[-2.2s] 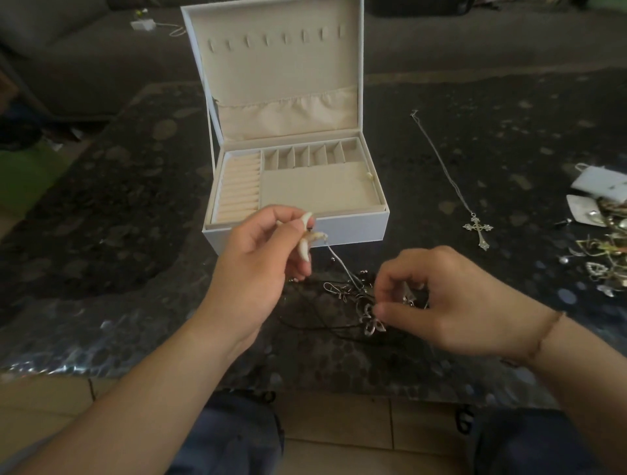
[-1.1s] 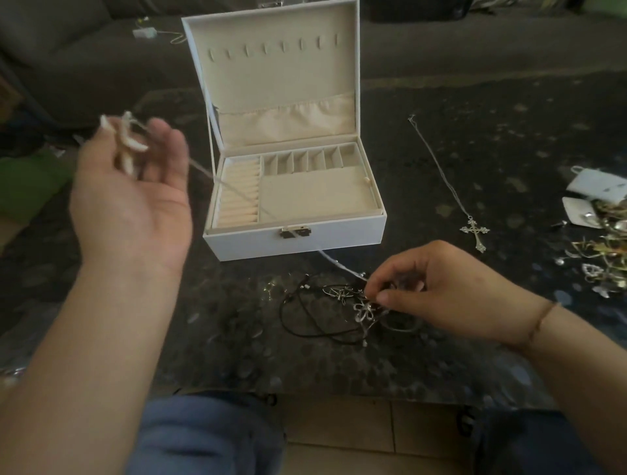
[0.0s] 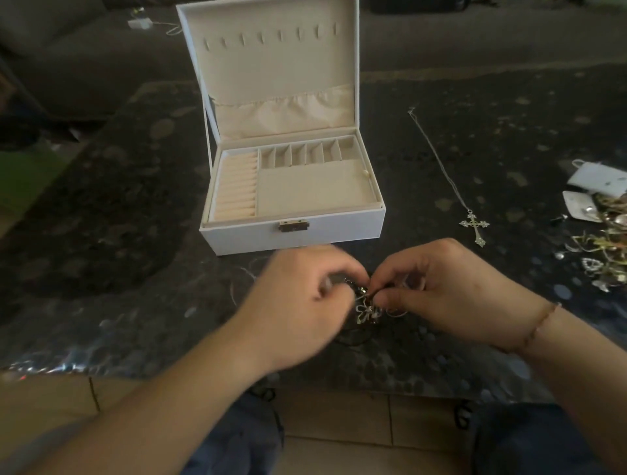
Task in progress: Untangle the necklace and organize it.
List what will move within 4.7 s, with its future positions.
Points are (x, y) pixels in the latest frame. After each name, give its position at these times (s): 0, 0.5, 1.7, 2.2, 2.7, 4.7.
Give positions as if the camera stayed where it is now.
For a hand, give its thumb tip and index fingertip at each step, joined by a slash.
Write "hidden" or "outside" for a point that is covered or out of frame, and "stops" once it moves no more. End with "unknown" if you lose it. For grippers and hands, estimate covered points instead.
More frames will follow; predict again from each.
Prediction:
starfish pendant necklace: hidden (315, 333) (279, 298) (327, 291) hidden (425, 236)
black cord necklace with flower pendant: hidden (379, 312) (388, 322) (394, 319) (394, 319) hidden

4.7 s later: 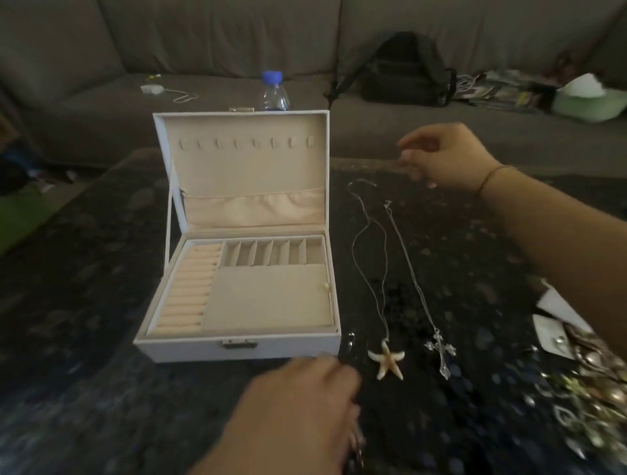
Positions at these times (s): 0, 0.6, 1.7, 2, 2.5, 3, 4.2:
black cord necklace with rectangular silver pendant: hidden (355, 420) (378, 400) (396, 375) (564, 323) (626, 332) hidden
black cord necklace with flower pendant: hidden outside (296, 452) outside outside outside outside
silver chain necklace with bow pendant: outside outside outside (297, 453) (315, 424) (276, 435) (250, 375)
left hand: (379, 391)/(376, 373) (289, 461)/(296, 459) (293, 463)/(297, 392) (361, 424)/(361, 428) (303, 390)/(312, 404) (298, 446)/(298, 404) unknown
right hand: (403, 152)/(396, 146) (376, 434)/(360, 408) (377, 412)/(365, 412) (399, 385)/(396, 387) (559, 333)/(585, 336) (624, 335)/outside unknown

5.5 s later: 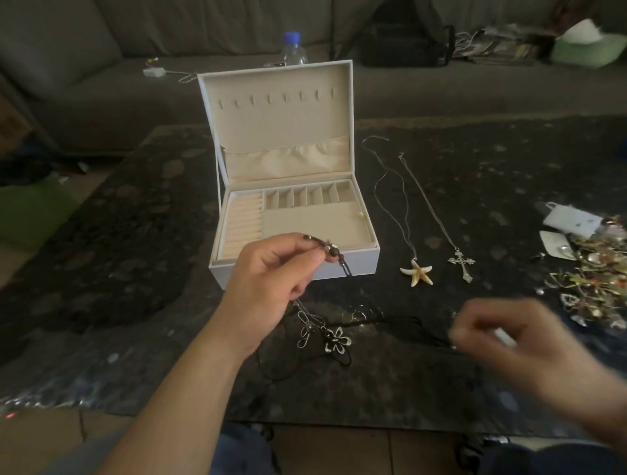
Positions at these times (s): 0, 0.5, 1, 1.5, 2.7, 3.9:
black cord necklace with rectangular silver pendant: hidden (391, 339) (404, 354) (403, 356) (407, 358) (407, 360)
silver chain necklace with bow pendant: hidden (311, 328) (372, 282) (377, 280) (368, 343) (370, 344)

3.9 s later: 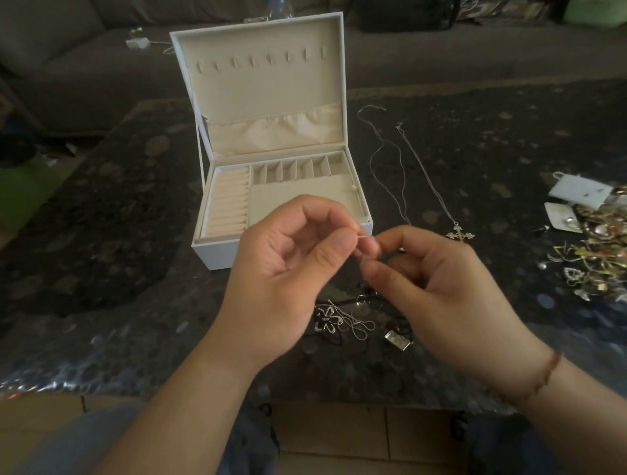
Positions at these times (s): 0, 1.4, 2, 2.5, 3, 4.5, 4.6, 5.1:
black cord necklace with rectangular silver pendant: (397, 339) hidden (396, 337) (396, 336) (398, 336) (474, 247) (472, 254) (487, 231)
silver chain necklace with bow pendant: (355, 323) (409, 356) (348, 321) (299, 296) hidden hidden hidden hidden
left hand: (350, 238)/(362, 234) (386, 314)/(398, 320) (348, 263)/(364, 265) (290, 235)/(299, 244) (329, 247)/(321, 267) (432, 95)/(437, 89) (431, 104)/(436, 100) (469, 81)/(465, 75)
right hand: (359, 263)/(359, 271) (347, 283)/(341, 276) (376, 263)/(370, 251) (386, 264)/(385, 249) (379, 266)/(380, 256) (483, 220)/(485, 223) (482, 223)/(482, 227) (506, 215)/(504, 185)

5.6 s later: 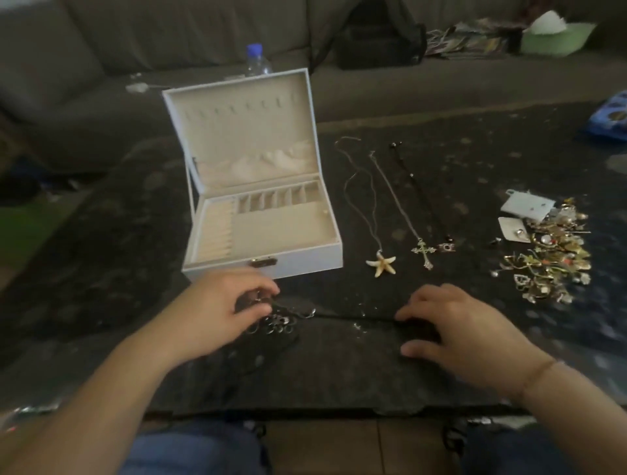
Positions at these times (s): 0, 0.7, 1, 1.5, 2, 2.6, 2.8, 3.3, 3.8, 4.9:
black cord necklace with flower pendant: (279, 323) (279, 323) (216, 332) (227, 330) (229, 331) (242, 331) (249, 326) stops
silver chain necklace with bow pendant: (263, 302) (233, 306) (195, 306) (164, 323) (233, 315) (249, 321) (248, 317) (244, 320) (223, 271) (255, 293)
thick black cord necklace: (367, 318) (355, 317) (308, 315) (355, 323) (364, 325) (320, 325) stops
left hand: (270, 309)/(283, 293) (207, 297)/(213, 299) (165, 278)/(166, 278) (158, 279)/(168, 279) (219, 311)/(213, 311) (235, 305)/(235, 308) (236, 305)/(236, 310) (223, 297)/(226, 307) (224, 277)/(221, 272) (254, 319)/(248, 301)
right hand: (392, 342)/(382, 309) (397, 307)/(397, 306) (346, 298)/(342, 294) (242, 313)/(236, 302) (265, 312)/(264, 316) (254, 316)/(254, 317) (249, 314)/(259, 313) (245, 303)/(247, 297) (250, 247)/(238, 271) (275, 315)/(265, 298)

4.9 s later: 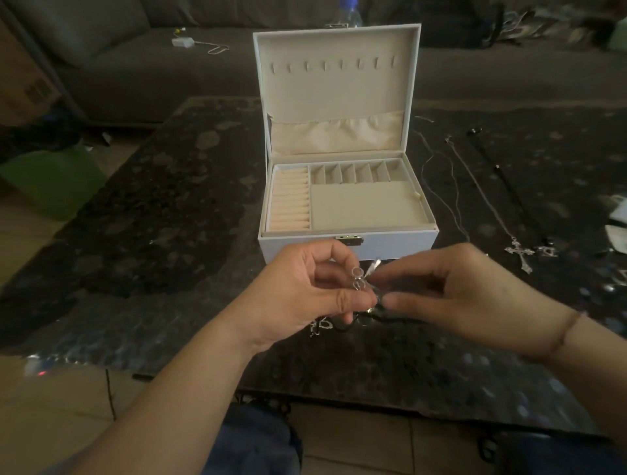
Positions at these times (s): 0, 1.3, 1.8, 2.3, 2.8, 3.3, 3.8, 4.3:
silver chain necklace with bow pendant: (363, 276) (390, 279) (402, 270) (429, 283) (429, 290) (397, 275) (397, 266) (405, 279)
left hand: (370, 307)/(363, 284) (328, 220)/(334, 219) (329, 256)/(329, 261) (394, 266)/(426, 270) (413, 282)/(413, 294) (386, 265)/(389, 284) (393, 253)/(393, 261) (398, 254)/(402, 263)
right hand: (383, 304)/(365, 282) (401, 263)/(403, 272) (414, 260)/(417, 274) (419, 271)/(432, 283) (433, 278)/(430, 296) (414, 283)/(417, 291) (408, 283)/(423, 267) (416, 287)/(421, 301)

